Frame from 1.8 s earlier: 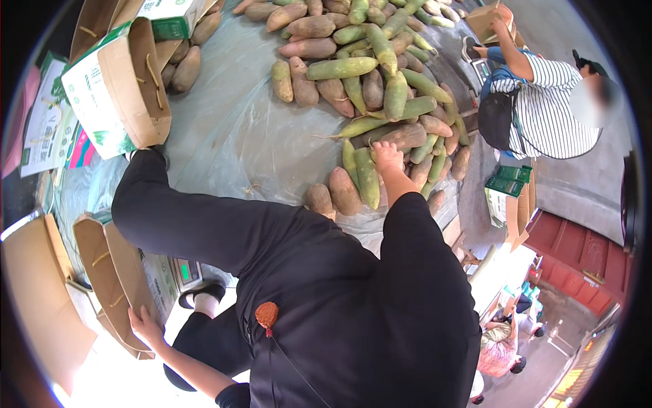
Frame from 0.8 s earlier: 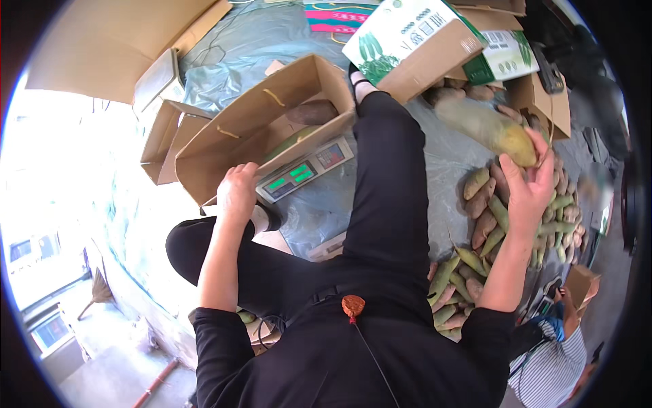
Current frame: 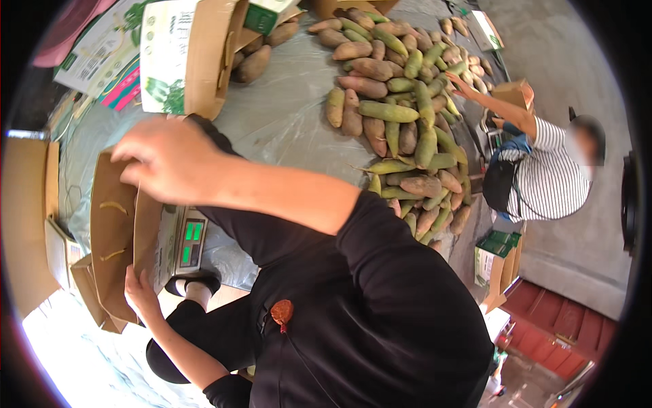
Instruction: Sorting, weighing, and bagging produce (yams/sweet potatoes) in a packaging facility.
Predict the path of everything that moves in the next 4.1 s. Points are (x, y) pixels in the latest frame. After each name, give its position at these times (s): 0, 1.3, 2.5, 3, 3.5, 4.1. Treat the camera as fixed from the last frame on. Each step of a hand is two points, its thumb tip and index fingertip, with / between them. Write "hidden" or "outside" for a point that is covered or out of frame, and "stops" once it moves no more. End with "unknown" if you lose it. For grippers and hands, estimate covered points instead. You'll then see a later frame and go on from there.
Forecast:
cardboard gift box with rope handles: (127, 235) (124, 237) (124, 253) (129, 257) (126, 231) (126, 232)
green sweet potato: (440, 161) (423, 154) (108, 235) hidden hidden hidden
right hand: (135, 173)/(130, 158) (416, 155)/(413, 163) (114, 235)/(114, 215) (99, 197)/(99, 185) (367, 109)/(369, 103) (401, 119)/(401, 113)

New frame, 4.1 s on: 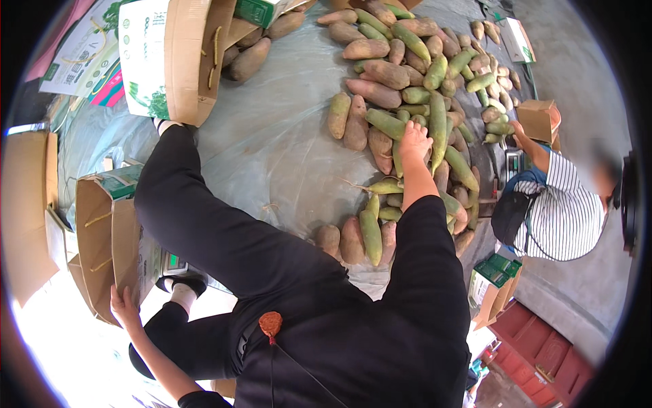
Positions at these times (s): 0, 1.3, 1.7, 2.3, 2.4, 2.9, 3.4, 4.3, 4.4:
cardboard gift box with rope handles: (114, 243) (114, 281) (116, 249) (111, 251) (111, 246) (112, 246) (114, 244) (111, 201) (114, 213)
long green sweet potato: (391, 125) (87, 274) (107, 266) stops
green sweet potato: (371, 237) (371, 237) (371, 237) (371, 237) (371, 235) (371, 221) (335, 174) (92, 280) (97, 283)
right hand: (409, 135)/(410, 127) (103, 241)/(94, 235) (110, 228)/(99, 205) (375, 221)/(383, 212) (371, 236)/(383, 222) (367, 235)/(380, 218) (339, 178)/(344, 151) (100, 286)/(79, 269) (103, 292)/(84, 274)

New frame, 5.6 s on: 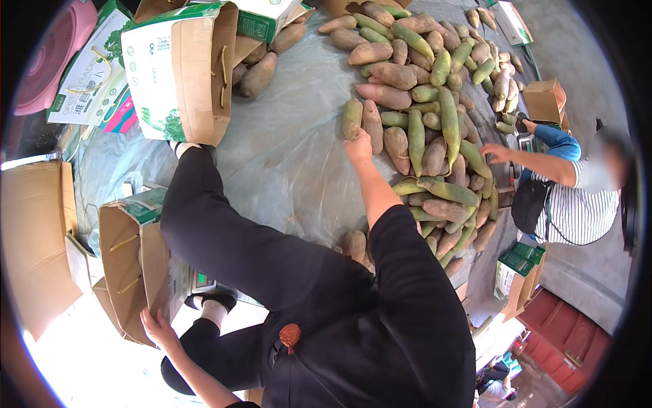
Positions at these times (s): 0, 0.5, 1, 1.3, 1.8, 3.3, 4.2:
short yellow-green sweet potato: (351, 118) (346, 115) (350, 116) (334, 134) (307, 133) hidden hidden
left hand: (156, 311)/(146, 306) (157, 312)/(148, 307) (158, 315)/(148, 309) (158, 318)/(149, 312) (164, 309)/(158, 302) (157, 306)/(145, 295) (141, 306)/(136, 301)
right hand: (347, 142)/(357, 131) (339, 126)/(356, 126) (337, 122)/(348, 129) (329, 138)/(336, 141) (321, 131)/(316, 134) (313, 190)/(312, 190) (366, 210)/(367, 208)

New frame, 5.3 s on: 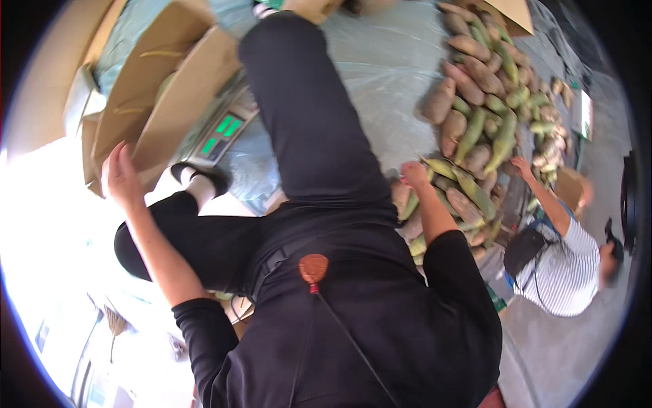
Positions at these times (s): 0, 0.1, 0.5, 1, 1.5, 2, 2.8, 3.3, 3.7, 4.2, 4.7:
cardboard gift box with rope handles: (163, 97) (173, 84) (159, 94) (174, 82) (175, 87) (167, 88) (167, 97) (168, 99) (169, 92) stops
long green-pink sweet potato: (474, 192) (474, 192) (478, 194) (483, 206) (467, 180) (450, 95) (169, 91) stops
left hand: (131, 141)/(129, 134) (129, 142)/(128, 136) (128, 149)/(126, 144) (133, 146)/(132, 141) (151, 148)/(147, 139) (147, 149)/(144, 138) (146, 147)/(143, 138) (142, 146)/(139, 138) (138, 140)/(137, 133) (136, 144)/(134, 138) (126, 150)/(121, 142)
right hand: (410, 171)/(408, 170) (407, 172)/(407, 171) (442, 172)/(447, 168) (450, 179)/(452, 175) (450, 152)/(451, 152) (474, 79)/(474, 74) outside (396, 136)/(394, 135) (380, 175)/(380, 173) (391, 164)/(389, 163) (386, 157)/(384, 155)

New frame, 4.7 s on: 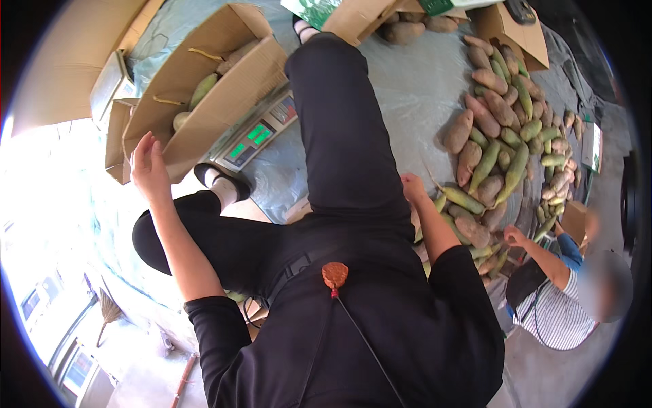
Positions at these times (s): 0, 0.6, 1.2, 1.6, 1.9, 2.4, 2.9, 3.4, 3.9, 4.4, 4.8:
cardboard gift box with rope handles: (204, 94) (204, 94) (201, 97) (183, 109) (149, 168) (193, 254) (181, 254) (181, 254) hidden hidden hidden
cardboard gift box with rope handles: (341, 14) (341, 14) (341, 14) (341, 14) (341, 14) (341, 14) (341, 14) (341, 14) outside outside hidden
left hand: (156, 141)/(151, 133) (124, 148)/(115, 152) (156, 153)/(154, 169) (143, 166)/(145, 172) (135, 221)/(138, 223) (179, 282)/(176, 281) (152, 282)/(149, 282) (146, 125)/(146, 114) (219, 141)/(219, 130) (222, 139)/(222, 128) (220, 134)/(220, 123)
right hand: (401, 181)/(399, 179) (365, 14)/(366, 15) (273, 31)/(291, 28) (244, 23)/(260, 22) (165, 95)/(178, 89) (199, 233)/(199, 226) (138, 97)/(143, 96) (388, 49)/(395, 47) (356, 23)/(365, 19) (357, 8)/(362, 8) outside

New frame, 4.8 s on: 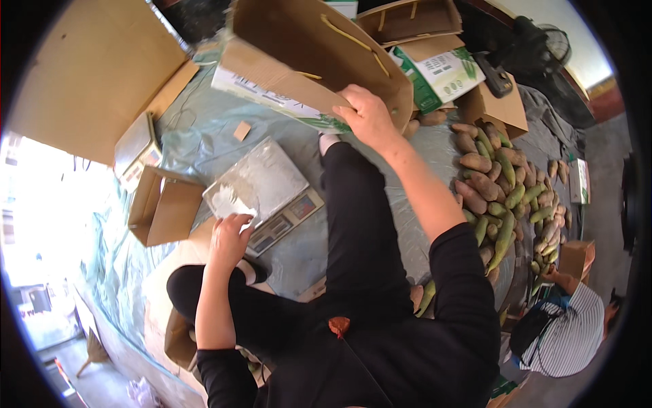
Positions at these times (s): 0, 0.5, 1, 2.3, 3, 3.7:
cardboard gift box with rope handles: (311, 66) (233, 175) (248, 184) (246, 175) (241, 182) (228, 193)
brown sweet potato: hidden hidden (414, 298) (406, 313) (427, 284) (249, 147)
left hand: (251, 228)/(251, 219) (247, 229)/(245, 216) (228, 227)/(223, 204) (222, 224)/(219, 211) (233, 221)/(229, 214) (226, 228)/(223, 216)
right hand: (339, 108)/(339, 102) (260, 190)/(257, 191) (363, 154)/(360, 140) (406, 300)/(415, 295) (428, 284)/(440, 274) (248, 155)/(253, 116)

